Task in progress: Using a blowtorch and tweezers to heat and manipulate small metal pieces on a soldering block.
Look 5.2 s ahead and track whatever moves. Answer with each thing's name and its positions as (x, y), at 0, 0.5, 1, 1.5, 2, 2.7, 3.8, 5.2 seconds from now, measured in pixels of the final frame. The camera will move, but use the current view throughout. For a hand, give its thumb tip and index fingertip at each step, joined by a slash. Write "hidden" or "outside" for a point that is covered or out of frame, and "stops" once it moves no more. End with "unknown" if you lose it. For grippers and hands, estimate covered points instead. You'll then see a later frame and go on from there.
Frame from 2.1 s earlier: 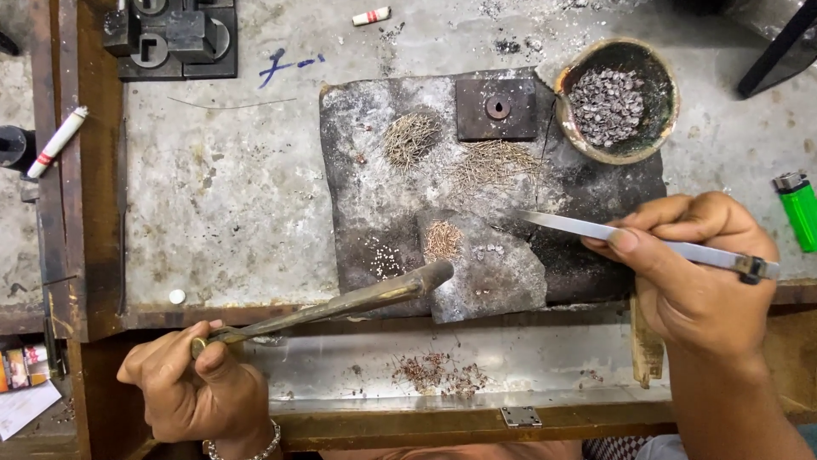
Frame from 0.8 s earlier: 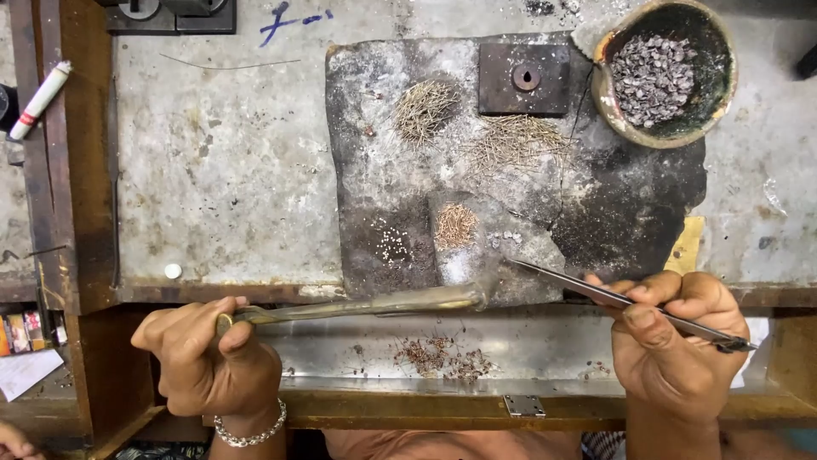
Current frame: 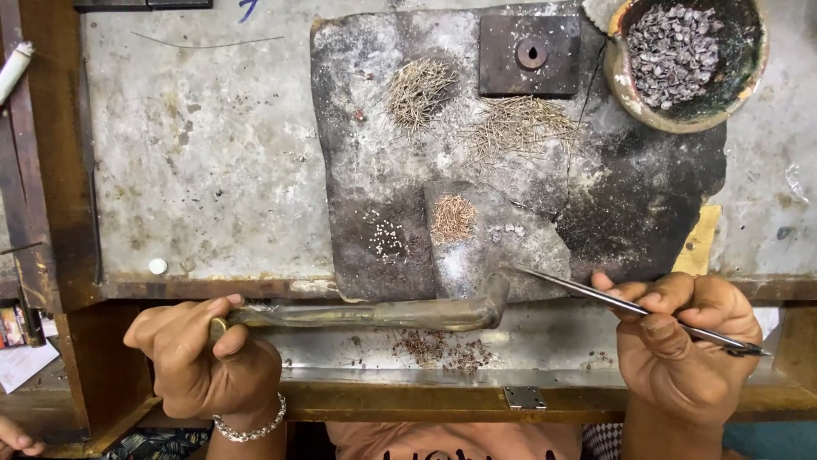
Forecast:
brass blowtorch: (360, 316) (360, 317) (360, 316) (360, 316) (359, 316) (337, 308) (305, 292) (305, 283)
steel tweezers: (638, 310) (637, 313) (637, 313) (636, 313) (638, 311) (637, 309) (718, 291) (705, 262)
left hand: (223, 334)/(225, 312) (224, 338)/(221, 314) (224, 338)/(223, 313) (225, 337)/(224, 313) (223, 335)/(225, 309) (201, 338)/(196, 314) (157, 346)/(160, 321) (160, 339)/(163, 316)
right hand: (658, 320)/(686, 320) (656, 325)/(684, 322) (651, 326)/(681, 324) (650, 324)/(683, 324) (653, 323)/(683, 322) (656, 321)/(683, 318) (737, 305)/(774, 295) (659, 268)/(629, 257)

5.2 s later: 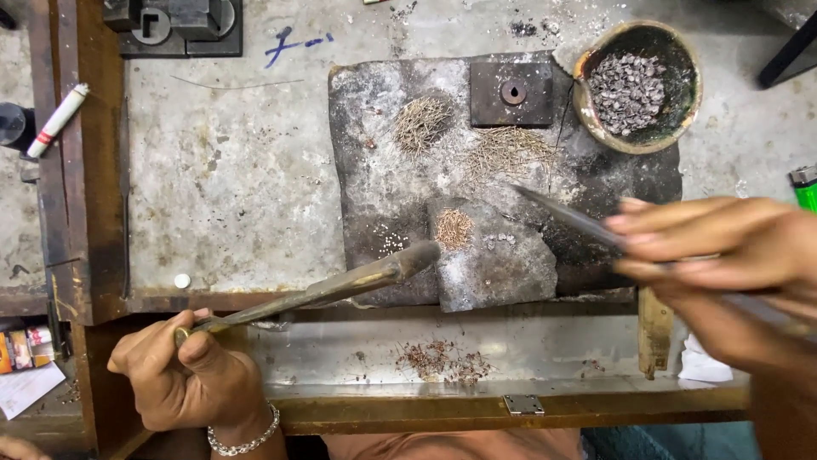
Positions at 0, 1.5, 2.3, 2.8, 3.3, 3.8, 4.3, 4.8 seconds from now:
brass blowtorch: (317, 293) (357, 322) (355, 330) (357, 328) (358, 325) (343, 322) (318, 306) (318, 299)
steel tweezers: (664, 262) (604, 310) (605, 311) (605, 310) (606, 311) (606, 312) (607, 359) (555, 379)
left hand: (191, 340)/(188, 323) (235, 340)/(231, 324) (233, 346)/(225, 327) (237, 344)/(230, 327) (238, 342)/(233, 321) (223, 341)/(213, 325) (194, 340)/(190, 327) (196, 343)/(191, 325)
right hand: (628, 270)/(601, 261) (617, 323)/(641, 316) (615, 325)/(640, 316) (617, 325)/(640, 317) (616, 324)/(642, 318) (619, 326)/(643, 317) (596, 375)/(623, 358) (528, 381)/(540, 372)

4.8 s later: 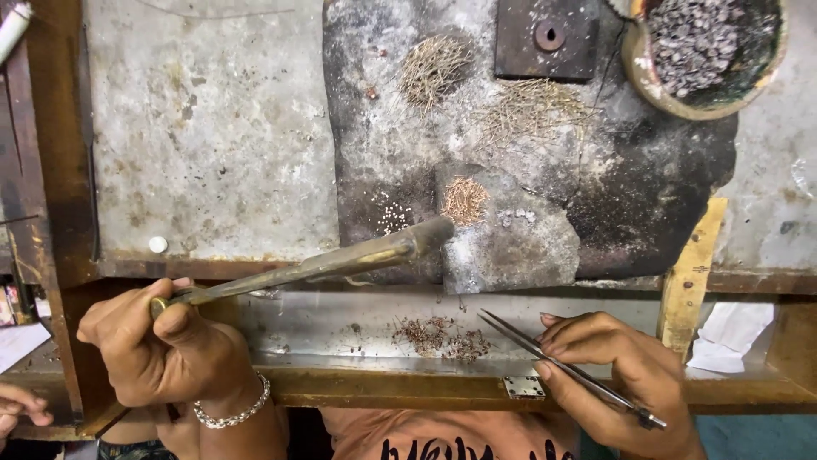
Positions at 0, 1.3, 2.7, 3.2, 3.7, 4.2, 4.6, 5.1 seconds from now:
brass blowtorch: (310, 268) (98, 275) (255, 254) (246, 248) (249, 239) (252, 245) (261, 253) (265, 264)
steel tweezers: (572, 369) (616, 452) (653, 353) (647, 349) (642, 359) (642, 362) (643, 361) (640, 375)
left hand: (169, 315)/(166, 292) outside/(13, 412) (97, 343)/(109, 317) (88, 344)/(103, 312) (82, 340)/(104, 307) (84, 349)/(106, 315) (97, 345)/(113, 314) (88, 357)/(113, 320)
right hand: (540, 369)/(555, 361) outside (619, 362)/(686, 381) (615, 354)/(684, 378) (612, 370)/(667, 386) (615, 384)/(666, 399) (612, 370)/(670, 393) (614, 389)/(656, 408)

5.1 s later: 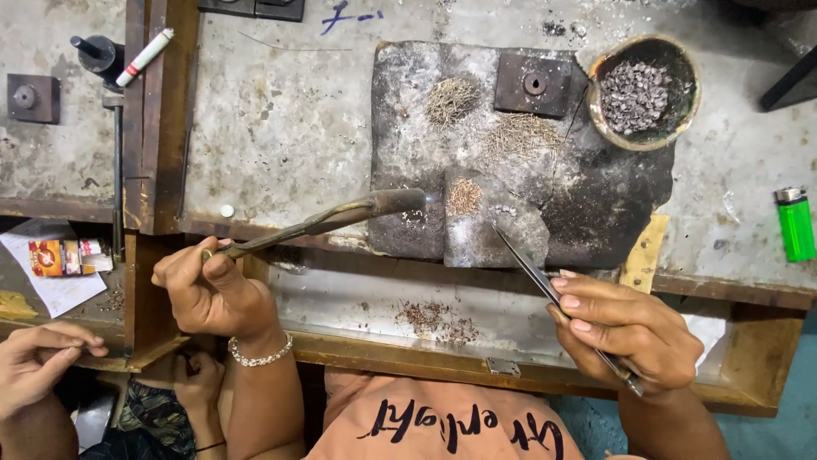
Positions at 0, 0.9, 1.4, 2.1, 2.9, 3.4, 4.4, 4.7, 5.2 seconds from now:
brass blowtorch: (319, 222) (316, 220) (316, 223) (320, 226) (323, 228) (320, 231) (330, 241) (331, 241) (338, 242)
steel tweezers: (566, 309) (564, 303) (570, 298) (612, 297) (596, 278) (584, 270) (571, 289) (569, 294) (595, 295)
left hand: (210, 261)/(215, 248) (210, 258)/(216, 247) (214, 259)/(214, 247) (213, 260)/(215, 248) (216, 259)/(216, 249) (213, 262)/(214, 252) (227, 266)/(225, 253) (227, 266)/(225, 253) (232, 261)/(231, 248)
right hand: (550, 321)/(572, 327) (547, 313)/(572, 323) (549, 304)/(579, 308) (596, 311)/(629, 308) (583, 292)/(617, 288) (565, 279)/(600, 281) (559, 307)/(592, 302) (558, 311)/(584, 305) (580, 305)/(613, 303)

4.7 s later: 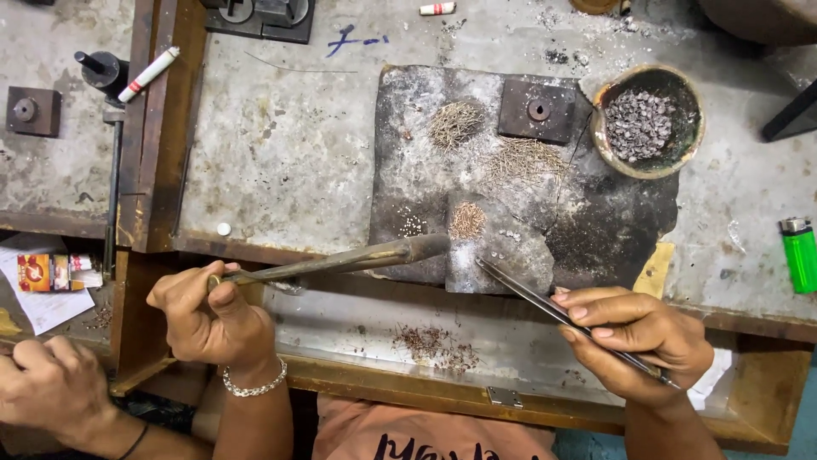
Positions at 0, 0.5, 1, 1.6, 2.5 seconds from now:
brass blowtorch: (332, 263) (338, 264) (371, 273) (372, 271) (362, 267)
steel tweezers: (578, 325) (605, 326) (610, 329) (606, 330) (590, 332)
left hand: (222, 288)/(221, 274) (228, 283)/(227, 269) (267, 276)/(264, 267) (275, 281)/(269, 267) (251, 274)/(255, 270)
right hand: (567, 341)/(595, 337) (590, 336)/(625, 335) (589, 337)/(630, 337) (586, 337)/(625, 340) (569, 343)/(608, 341)

